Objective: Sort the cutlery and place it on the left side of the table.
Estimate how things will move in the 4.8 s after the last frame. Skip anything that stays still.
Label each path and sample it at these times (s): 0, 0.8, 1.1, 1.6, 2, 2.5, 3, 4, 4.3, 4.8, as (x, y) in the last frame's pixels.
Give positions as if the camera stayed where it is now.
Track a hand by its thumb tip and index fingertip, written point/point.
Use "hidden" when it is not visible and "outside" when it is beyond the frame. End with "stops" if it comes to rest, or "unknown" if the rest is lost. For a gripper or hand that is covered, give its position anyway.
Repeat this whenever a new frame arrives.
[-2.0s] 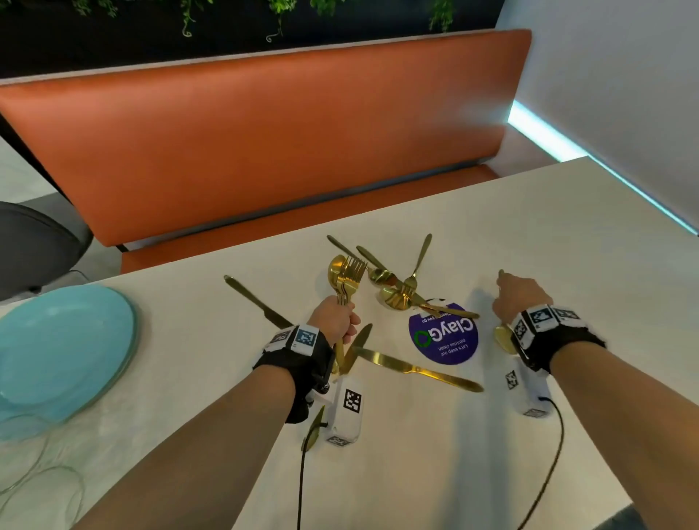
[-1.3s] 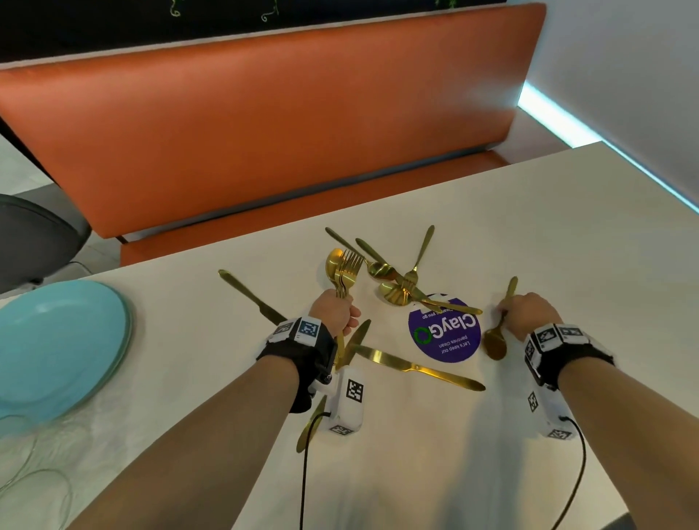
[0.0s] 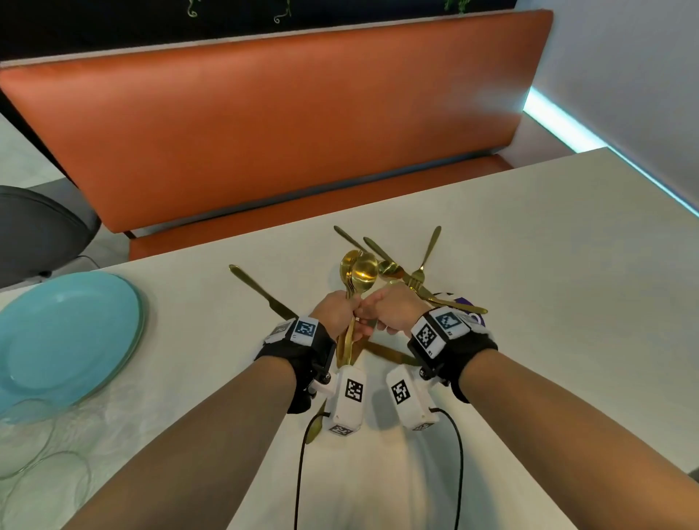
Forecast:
bunch of gold spoons and forks: (351, 291) (320, 287) (324, 290) (339, 293) (339, 298) (324, 301) (320, 297) (304, 292) (290, 287) (287, 288)
gold fork: (427, 257) (432, 260) (448, 280) (440, 280) (347, 310) hidden hidden hidden hidden hidden
gold spoon: (442, 303) (442, 303) (442, 303) (442, 303) (442, 303) (442, 303) (412, 312) (303, 298) hidden hidden
left hand: (359, 294)/(365, 308) (320, 296)/(332, 300) (325, 297)/(336, 304) (346, 301)/(352, 307) (349, 299)/(358, 317) (331, 307)/(337, 315) (327, 303)/(333, 311) (310, 293)/(320, 302) (297, 293)/(300, 298) (294, 291)/(296, 299)
right hand: (359, 310)/(361, 317) (434, 268)/(431, 257) (459, 273)/(452, 269) (448, 282)/(450, 284) (343, 325)/(350, 326) (388, 304)/(397, 309) (428, 308)/(432, 311) (319, 301)/(320, 309) (362, 259)/(368, 259) (367, 259)/(368, 256)

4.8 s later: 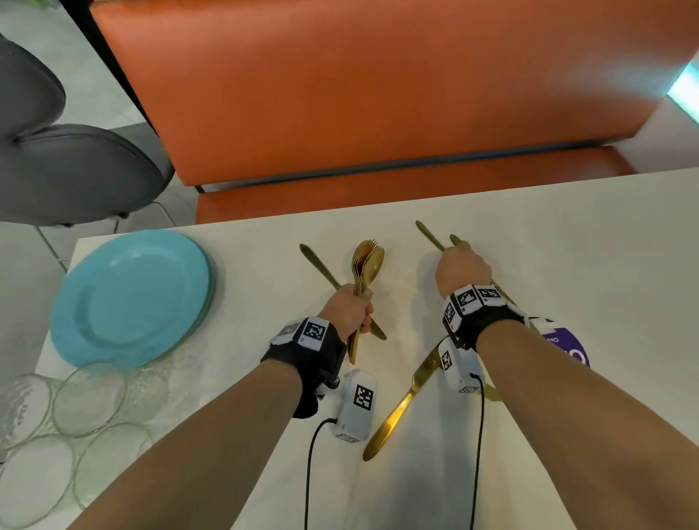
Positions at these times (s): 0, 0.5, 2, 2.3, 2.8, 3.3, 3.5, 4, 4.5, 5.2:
bunch of gold spoons and forks: (362, 284) (353, 278) (261, 379) (249, 386) (233, 380) (230, 373) (230, 375) (219, 381) (215, 381) (212, 397)
gold fork: (441, 247) (435, 276) hidden hidden hidden hidden hidden hidden hidden hidden
left hand: (369, 288)/(371, 299) (358, 283)/(363, 287) (272, 402)/(276, 424) (257, 420)/(261, 411) (233, 417)/(214, 399) (243, 429)/(245, 422) (236, 421)/(223, 400) (232, 437)/(226, 429) (226, 432)/(219, 421) (261, 425)/(258, 409)
right hand: (455, 263)/(454, 258) (459, 272)/(452, 272) (350, 413)/(349, 404) (327, 443)/(331, 430) (330, 460)/(334, 446) (354, 464)/(358, 452) (358, 465)/(362, 453) (358, 469)/(362, 458) (357, 480)/(366, 470) (391, 441)/(398, 422)

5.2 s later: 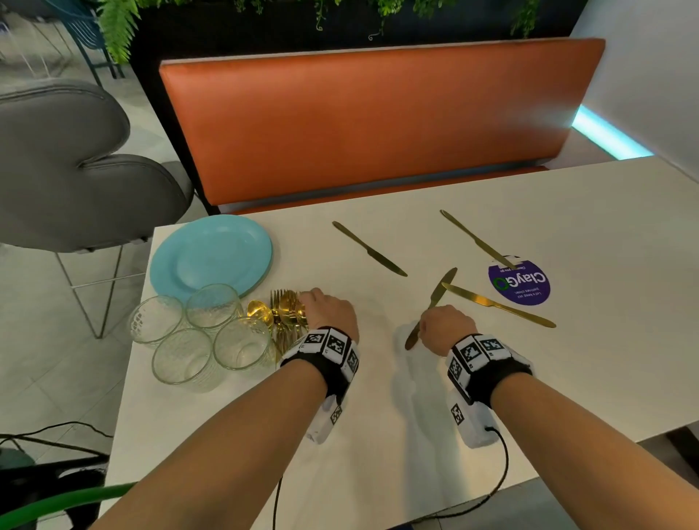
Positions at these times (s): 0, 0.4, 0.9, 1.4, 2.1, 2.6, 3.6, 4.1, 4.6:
gold knife: (431, 306) (434, 296) (424, 298) (428, 264) (422, 247) (433, 245) (439, 191) (406, 196) (426, 193)
gold knife: (499, 305) (499, 305) (499, 305) (499, 305) (497, 309) (487, 311) (414, 229) (385, 232) hidden
gold knife: (477, 239) (477, 239) (477, 239) (477, 239) (477, 239) (477, 239) (477, 239) (458, 233) (455, 253)
left hand: (334, 320)/(327, 317) (366, 305)/(357, 304) (391, 303)/(379, 301) (415, 290)/(413, 302) (402, 278)/(400, 286) (416, 272)/(407, 283) (407, 243)/(412, 247) (381, 246)/(383, 252) (401, 241)/(401, 246)
right hand: (424, 326)/(426, 322) (420, 309)/(436, 316) (420, 318)/(430, 324) (424, 300)/(418, 310) (514, 311)/(510, 314) (485, 315)/(497, 321) (453, 235)/(453, 242) (467, 237)/(466, 243) (466, 254)/(461, 255)

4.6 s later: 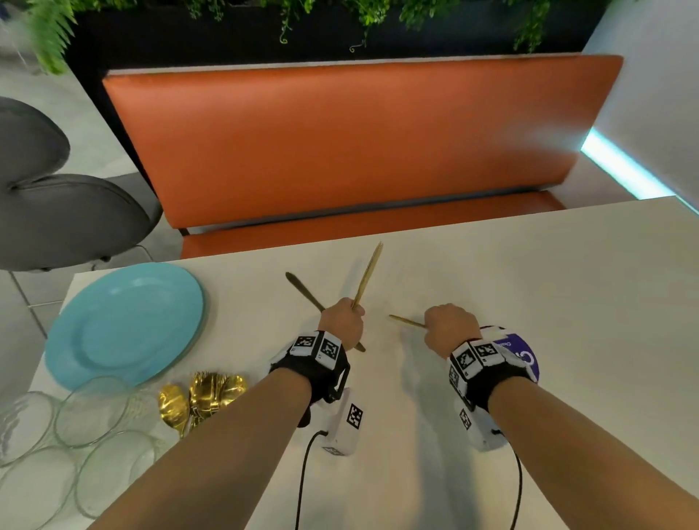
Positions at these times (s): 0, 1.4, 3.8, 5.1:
gold knife: (357, 299) (286, 299) (283, 389) (287, 373)
gold knife: (322, 309) (312, 299) hidden hidden
left hand: (358, 312)/(360, 313) (273, 305)/(281, 311) (255, 465)/(244, 443) (249, 415)/(249, 410)
right hand: (438, 328)/(433, 326) (321, 299)/(322, 301) (315, 474)/(323, 473) (292, 422)/(300, 422)

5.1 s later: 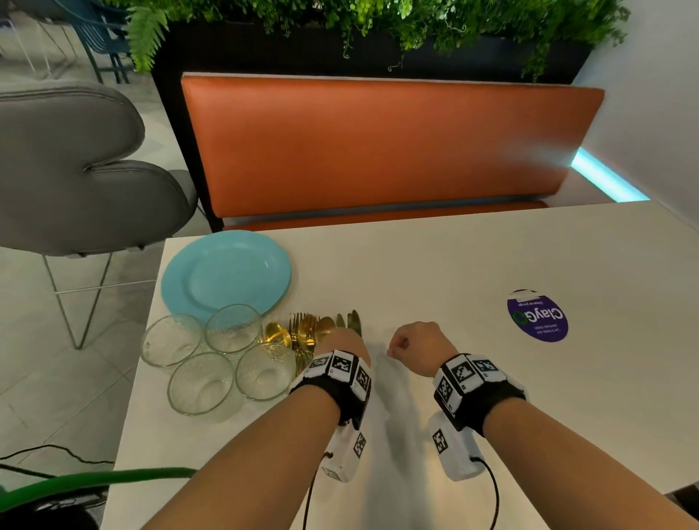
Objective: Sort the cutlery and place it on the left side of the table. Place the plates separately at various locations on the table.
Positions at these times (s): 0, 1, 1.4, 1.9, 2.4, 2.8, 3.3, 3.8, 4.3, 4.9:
stack of turquoise plates: (226, 279) (228, 274) (239, 270) (304, 255) (477, 283) (568, 330) (566, 303) (546, 284) (535, 285) (523, 289)
turquoise plate: hidden hidden hidden hidden hidden hidden (631, 328) (675, 386) (655, 388) (664, 387)
left hand: (352, 341)/(345, 343) (275, 255)/(255, 258) (273, 261)/(251, 261) (296, 254)/(275, 252) (416, 252)/(397, 274) (517, 291)/(490, 300) (537, 273)/(518, 284) (515, 261)/(492, 270) (499, 260)/(478, 268) (487, 257)/(466, 265)
right hand: (389, 346)/(391, 350) (288, 277)/(288, 277) (277, 262)/(284, 273) (345, 238)/(343, 246) (550, 287)/(529, 287) (622, 354)/(611, 348) outside/(687, 348) outside (679, 427)/(673, 439) outside/(695, 433)

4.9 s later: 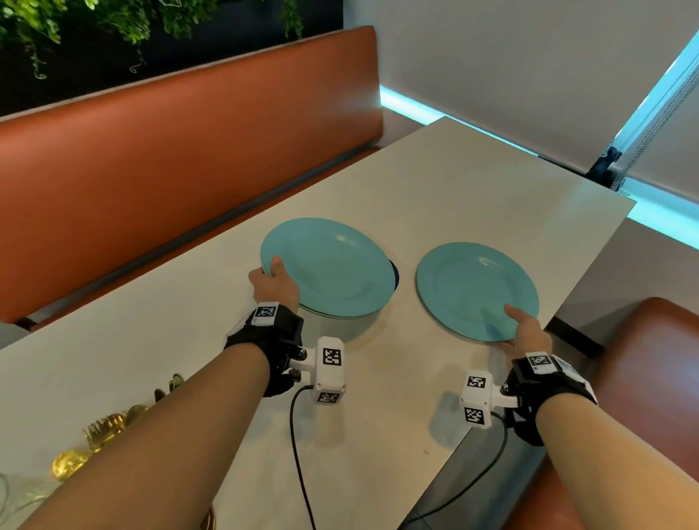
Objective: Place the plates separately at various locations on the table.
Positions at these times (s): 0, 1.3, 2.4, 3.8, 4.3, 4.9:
stack of turquoise plates: (328, 268) (350, 275) (353, 372) (229, 350) (239, 343) (245, 340)
left hand: (272, 257)/(266, 270) (297, 261)/(290, 272) (295, 346)/(296, 352) (148, 351)/(156, 357) (156, 342)/(168, 347) (165, 336)/(174, 341)
right hand: (501, 306)/(509, 318) (525, 303)/(528, 313) (418, 393)/(418, 387) (404, 429)/(419, 427) (414, 436)/(418, 426) (413, 443)/(417, 431)

